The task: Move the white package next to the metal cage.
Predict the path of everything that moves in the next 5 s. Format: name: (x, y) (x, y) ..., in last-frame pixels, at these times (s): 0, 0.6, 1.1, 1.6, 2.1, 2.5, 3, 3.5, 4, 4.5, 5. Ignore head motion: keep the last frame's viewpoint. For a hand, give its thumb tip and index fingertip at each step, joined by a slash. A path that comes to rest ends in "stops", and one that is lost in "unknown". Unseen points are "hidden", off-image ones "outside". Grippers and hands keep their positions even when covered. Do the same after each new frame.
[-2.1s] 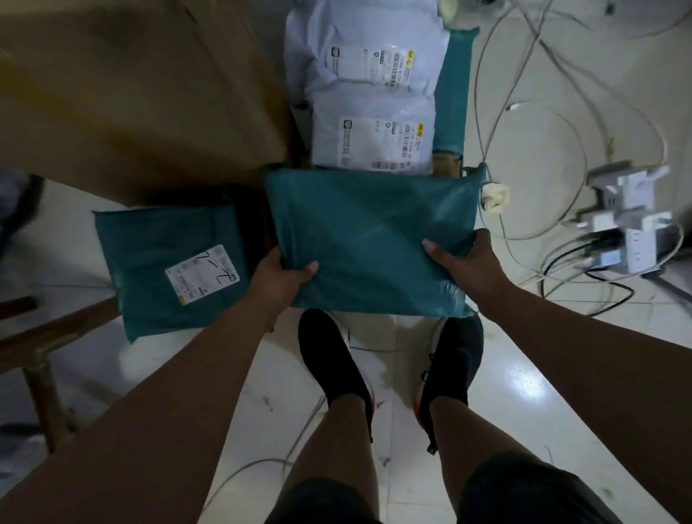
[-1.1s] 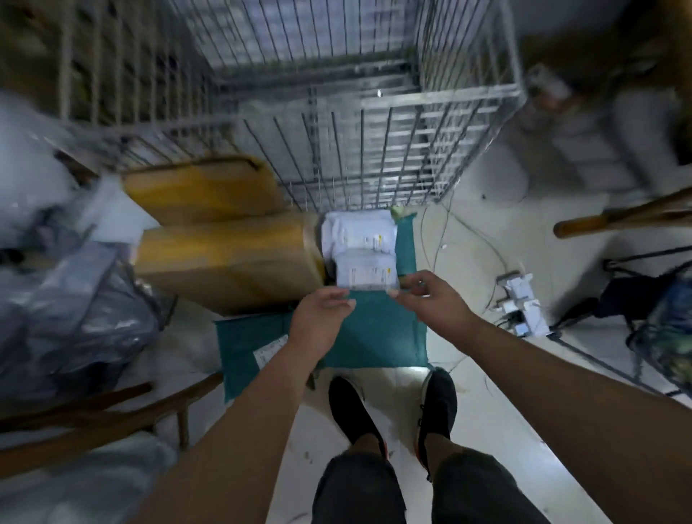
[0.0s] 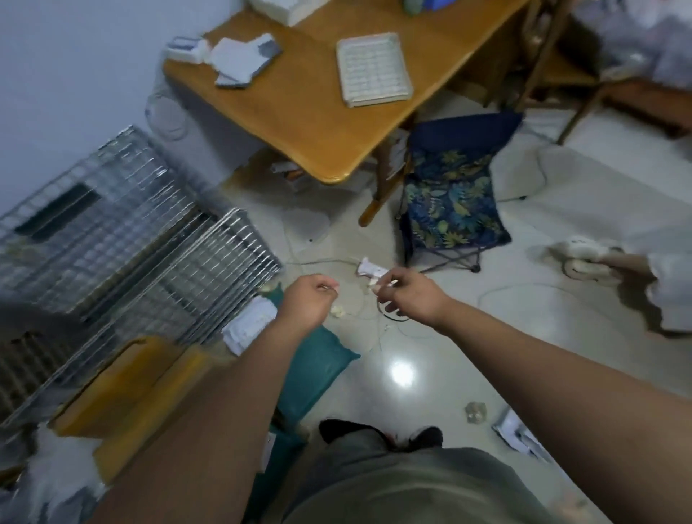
flat white package with shipping label: (526, 434) (526, 434) (526, 434) (526, 434) (526, 434) (530, 420) (536, 422) (664, 442) outside outside outside
left hand: (335, 294)/(341, 291) (588, 336)/(594, 342) outside (690, 449)/(682, 445) (632, 419)/(630, 418) (569, 406)/(571, 397) (575, 409)/(573, 403) outside outside outside outside
right hand: (374, 291)/(380, 296) (629, 371)/(628, 376) outside outside (630, 471)/(623, 478) (559, 441)/(564, 462) (572, 440)/(577, 474) outside outside outside outside

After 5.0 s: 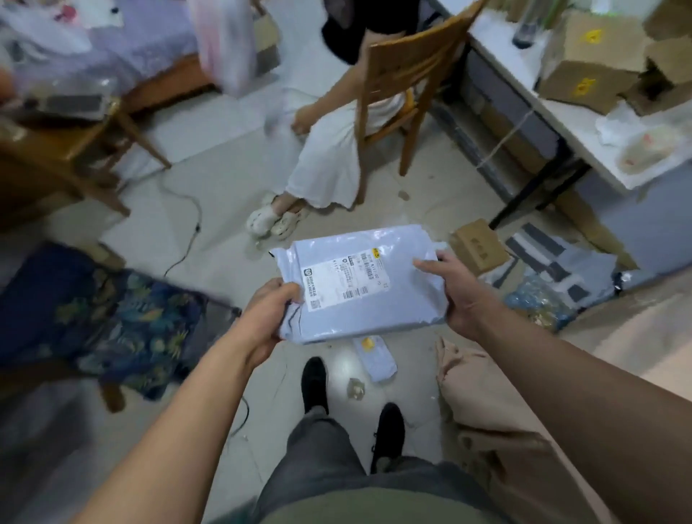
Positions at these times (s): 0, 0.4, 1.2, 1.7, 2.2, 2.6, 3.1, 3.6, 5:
flat white package with shipping label: (362, 283) (233, 375) outside outside outside outside outside outside outside
left hand: (302, 303)/(306, 294) (173, 429)/(176, 413) outside outside outside outside outside outside outside
right hand: (410, 265)/(414, 259) (252, 353)/(253, 333) outside outside outside outside outside outside outside

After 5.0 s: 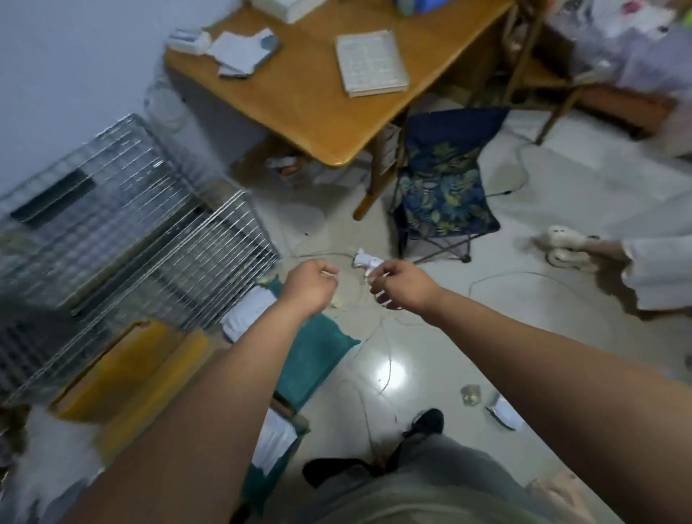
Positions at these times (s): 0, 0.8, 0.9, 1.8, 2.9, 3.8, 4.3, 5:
narrow white package with yellow sticker: (505, 413) (505, 413) (505, 413) (505, 413) (525, 396) (637, 312) (487, 228) (279, 264)
left hand: (332, 283)/(340, 276) (576, 314)/(586, 319) (593, 335)/(602, 342) (604, 385)/(611, 377) (521, 395)/(521, 389) (625, 310)/(617, 292) (470, 236)/(459, 218) (267, 284)/(256, 282)
right hand: (376, 282)/(372, 286) (613, 344)/(606, 342) (627, 372)/(624, 368) (630, 427)/(628, 427) (531, 401)/(534, 413) (655, 322)/(655, 326) (503, 235)/(505, 233) (289, 251)/(297, 245)

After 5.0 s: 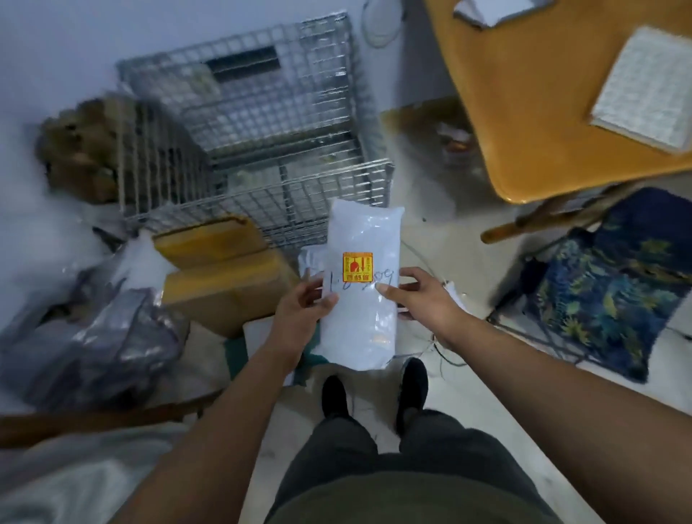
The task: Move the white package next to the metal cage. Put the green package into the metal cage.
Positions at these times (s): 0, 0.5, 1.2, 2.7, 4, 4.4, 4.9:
large green plastic package: (310, 351) (310, 351) (310, 351) (310, 351) (310, 351) (310, 351) (346, 332)
narrow white package with yellow sticker: (361, 284) (282, 300) (230, 321) (258, 330) stops
left hand: (336, 299)/(329, 284) (259, 316)/(258, 306) (194, 341)/(192, 341) (250, 340)/(244, 334) (218, 229)/(226, 226) (256, 242)/(260, 240) (295, 291)/(282, 299)
right hand: (378, 285)/(393, 275) (292, 263)/(305, 237) (255, 326)/(270, 309) (279, 332)/(291, 328) (264, 228)/(265, 232) (306, 239)/(308, 243) (339, 284)/(345, 276)

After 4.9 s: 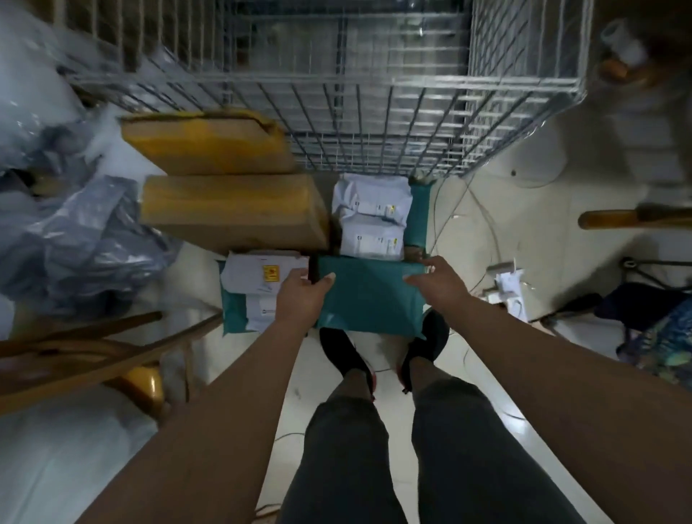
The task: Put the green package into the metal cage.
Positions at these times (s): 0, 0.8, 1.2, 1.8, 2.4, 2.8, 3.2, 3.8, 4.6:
large green plastic package: (371, 295) (374, 301) (375, 305) (378, 256) (390, 138) (394, 48) outside (399, 68) (402, 129)
left hand: (333, 271)/(310, 270) (348, 281)/(337, 281) (347, 287)/(340, 285) (320, 240)/(306, 246) (264, 115)/(257, 120) outside outside (352, 39)/(336, 36) (379, 107)/(366, 110)
right hand: (401, 278)/(414, 267) (387, 283)/(412, 281) (393, 293)/(422, 289) (435, 233)/(462, 221) (547, 57)/(583, 29) outside outside outside/(481, 10) (426, 79)/(456, 92)

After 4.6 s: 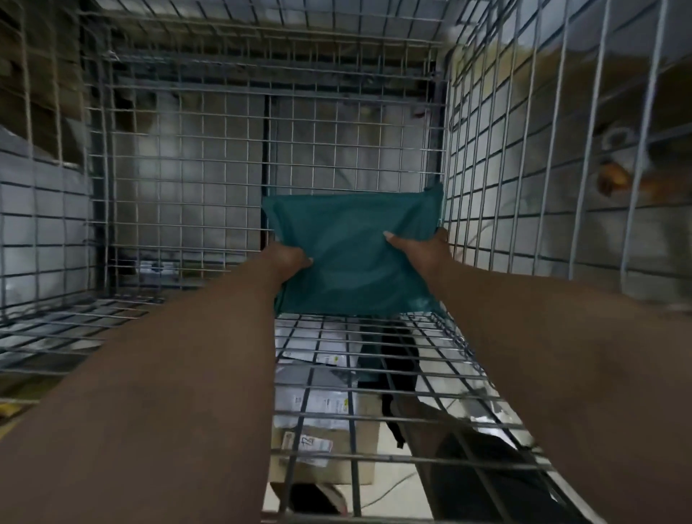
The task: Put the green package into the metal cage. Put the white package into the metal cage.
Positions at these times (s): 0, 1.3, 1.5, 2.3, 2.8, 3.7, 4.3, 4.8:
large green plastic package: (355, 253) (376, 261) stops
puffy white package with label and yellow sticker: (316, 400) (316, 400) (316, 400) (316, 400) (316, 400) (313, 401) (316, 389) (303, 470)
left hand: (316, 260)/(300, 249) (274, 257)/(271, 235) (155, 320)/(163, 287) outside outside (295, 422)/(273, 398) (292, 393)/(289, 384) (268, 515)/(274, 489)
right hand: (381, 231)/(424, 229) (306, 238)/(321, 226) (202, 332)/(194, 356) outside outside (329, 431)/(355, 400) (322, 411)/(342, 390) (323, 491)/(351, 437)

